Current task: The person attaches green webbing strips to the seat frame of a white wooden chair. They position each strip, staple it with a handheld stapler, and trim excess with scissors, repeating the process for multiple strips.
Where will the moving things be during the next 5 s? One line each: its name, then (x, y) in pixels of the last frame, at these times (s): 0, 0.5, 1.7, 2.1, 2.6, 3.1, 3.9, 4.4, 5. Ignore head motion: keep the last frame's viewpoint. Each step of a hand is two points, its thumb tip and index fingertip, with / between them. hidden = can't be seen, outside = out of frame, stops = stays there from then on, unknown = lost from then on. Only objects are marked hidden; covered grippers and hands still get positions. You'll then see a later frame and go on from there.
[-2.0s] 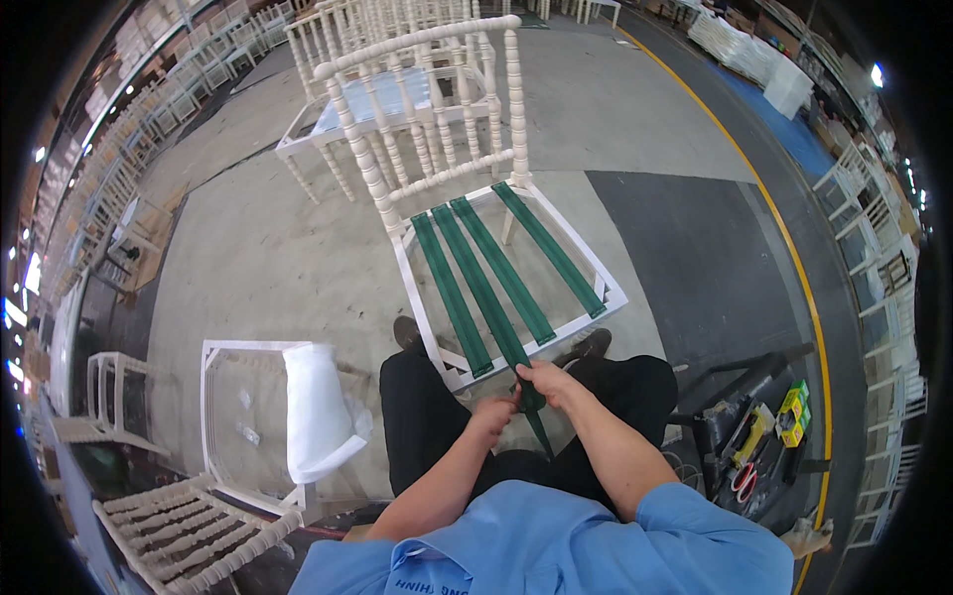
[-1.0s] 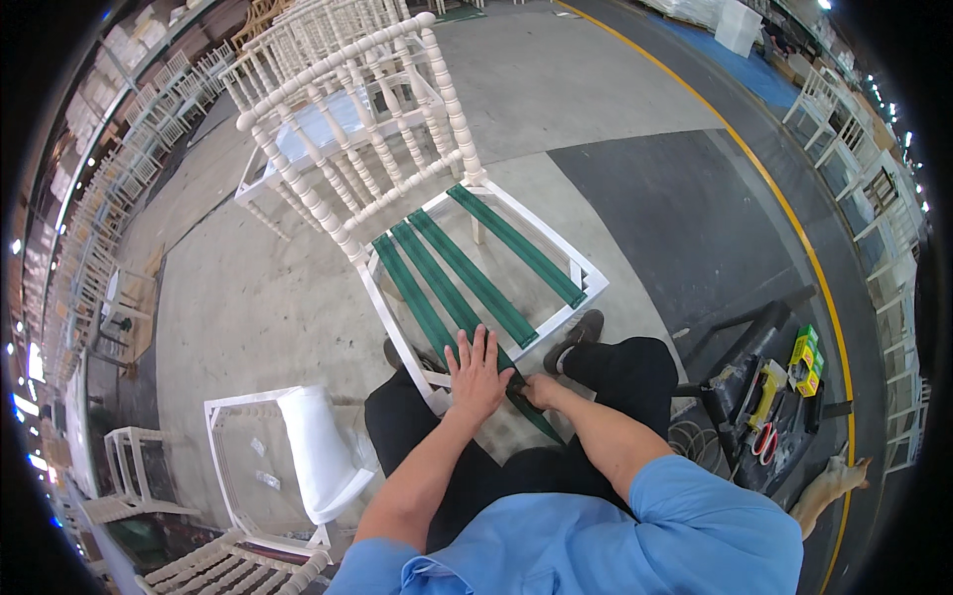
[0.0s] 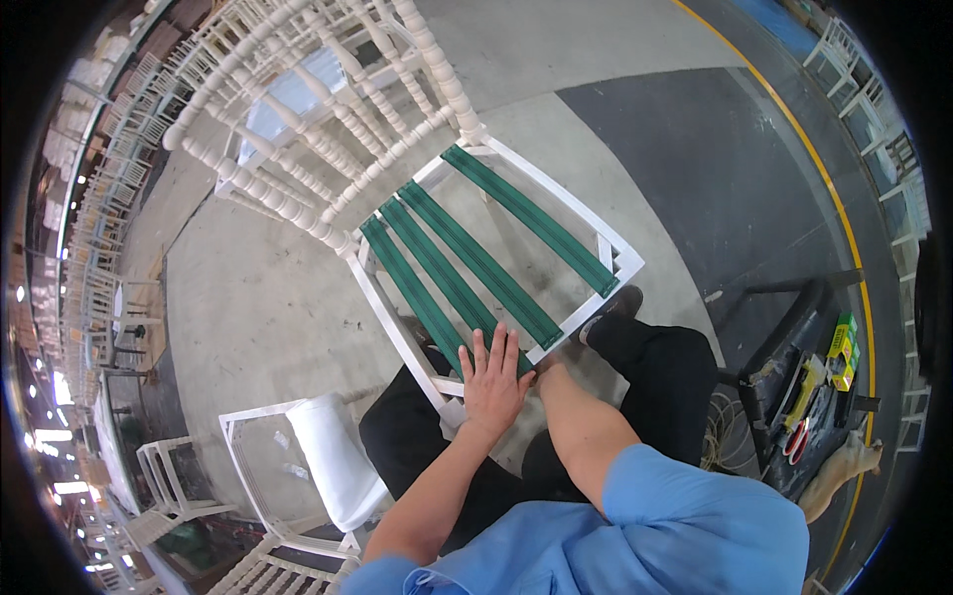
long green webbing strip: (521, 364) (524, 387) (530, 399) (535, 370) (539, 368) (546, 387) (554, 355) (545, 356) (556, 375)
yellow pneumatic stapler: (804, 391) (804, 391) (804, 391) (804, 391) (795, 390) (814, 368) (567, 371) (558, 382) (599, 386)
left hand: (529, 373)/(512, 332) (512, 389)/(523, 398) (506, 361)/(519, 353) (493, 346)/(504, 341) (491, 338)/(506, 329) (508, 344)/(518, 340) (518, 339)/(534, 330) (526, 350)/(529, 340) (551, 389)/(546, 381)
right hand: (533, 316)/(506, 319) (535, 329)/(511, 332) (538, 338)/(519, 343) (550, 385)/(561, 392) (793, 392)/(799, 406) (800, 371)/(813, 355) (548, 385)/(556, 365) (538, 398)/(547, 372) (573, 400)/(584, 387)

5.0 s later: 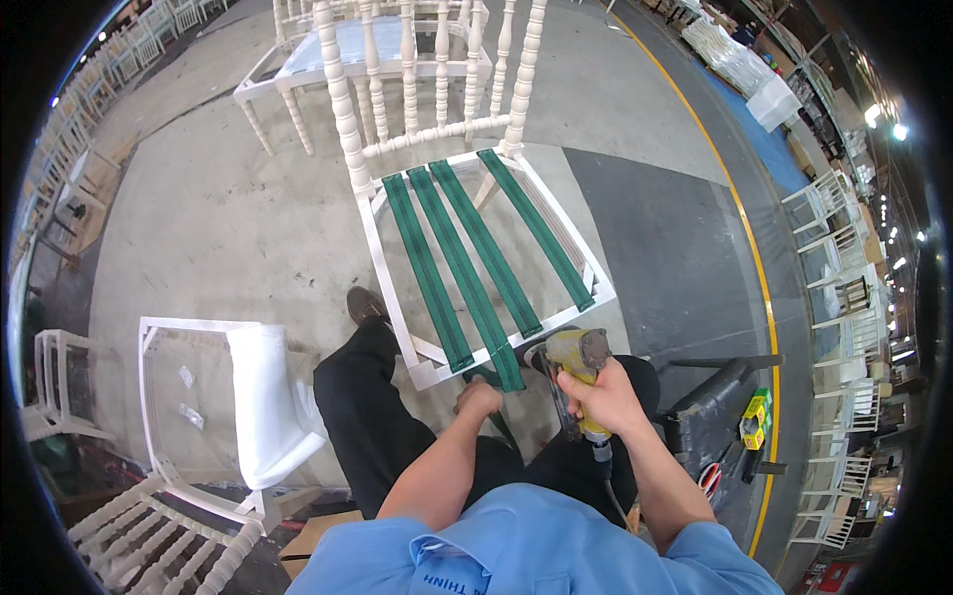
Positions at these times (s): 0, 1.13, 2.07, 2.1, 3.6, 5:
white wooden spindle-back chair: (450, 190) (450, 190) (450, 190) (450, 190) (447, 204) (449, 216)
long green webbing strip: (503, 379) (473, 350) (467, 360) (467, 362) (460, 411) (477, 400)
yellow pneumatic stapler: (578, 372) (540, 358) (579, 367) (593, 368) (721, 434) (721, 434)
red and white handled scissors: (712, 476) (712, 476) (712, 476) (712, 476) (719, 474) (718, 412)
left hand: (497, 390)/(491, 384) (472, 313)/(479, 296) (473, 317)/(481, 304) (474, 319)/(482, 306) (454, 397)/(456, 384) (472, 380)/(465, 356)
right hand: (557, 377)/(562, 372) (521, 366)/(528, 354) (559, 375)/(562, 367) (577, 373)/(580, 366) (710, 465)/(725, 457) (697, 405)/(714, 402)

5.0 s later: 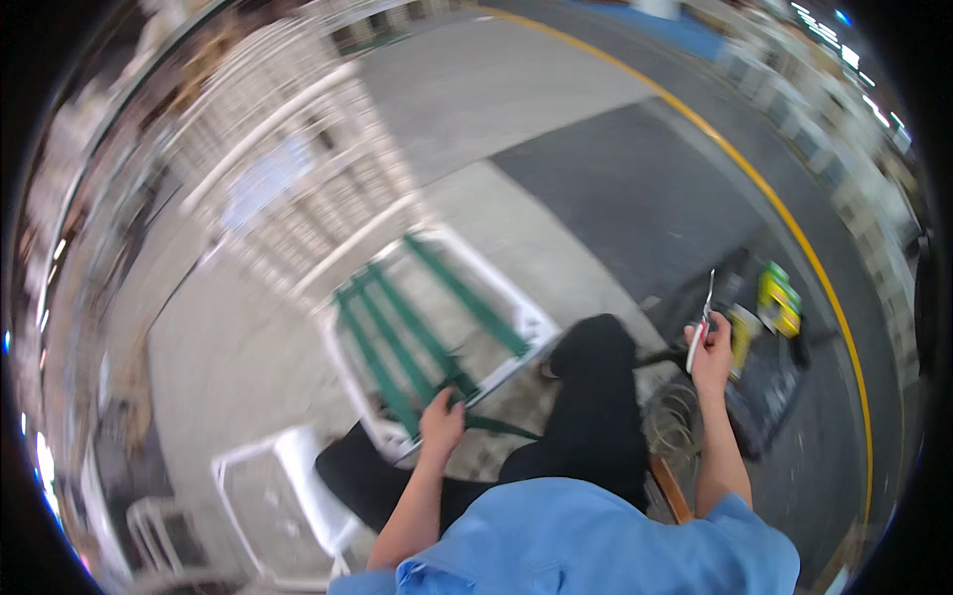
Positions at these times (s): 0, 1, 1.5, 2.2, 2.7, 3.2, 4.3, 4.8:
long green webbing strip: (474, 416) (483, 410) (472, 394) (470, 395) (461, 391) (454, 347) (459, 353) (451, 366)
red and white handled scissors: (703, 323) (750, 385) (750, 385) (750, 385) (750, 385) (750, 385) (750, 385) hidden
left hand: (459, 402)/(449, 385) (466, 394)/(469, 373) (461, 385)/(467, 372) (458, 389)/(454, 375) (445, 373)/(439, 362) (428, 340)/(421, 327) (422, 300)/(410, 278) (412, 302)/(400, 279)
right hand: (683, 326)/(703, 313) (535, 378)/(527, 347) (488, 388)/(479, 379) (473, 374)/(465, 361) (459, 362)/(451, 353) (430, 287)/(431, 286) (486, 269)/(483, 270) (735, 353)/(745, 358)

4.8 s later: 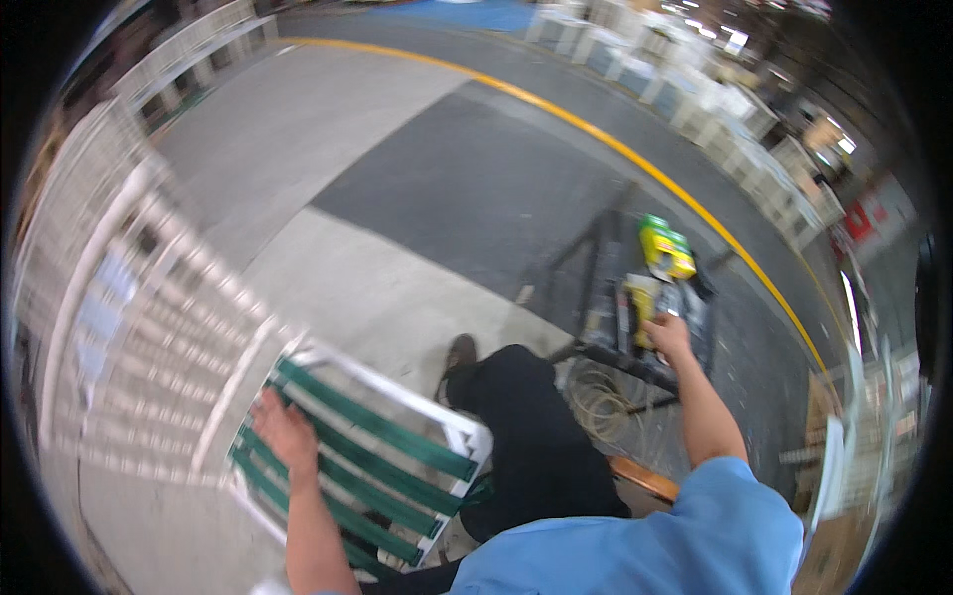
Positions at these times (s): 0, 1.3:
yellow pneumatic stapler: (640, 312) (297, 390)
right hand: (643, 320)/(653, 318) (278, 380)/(293, 375)

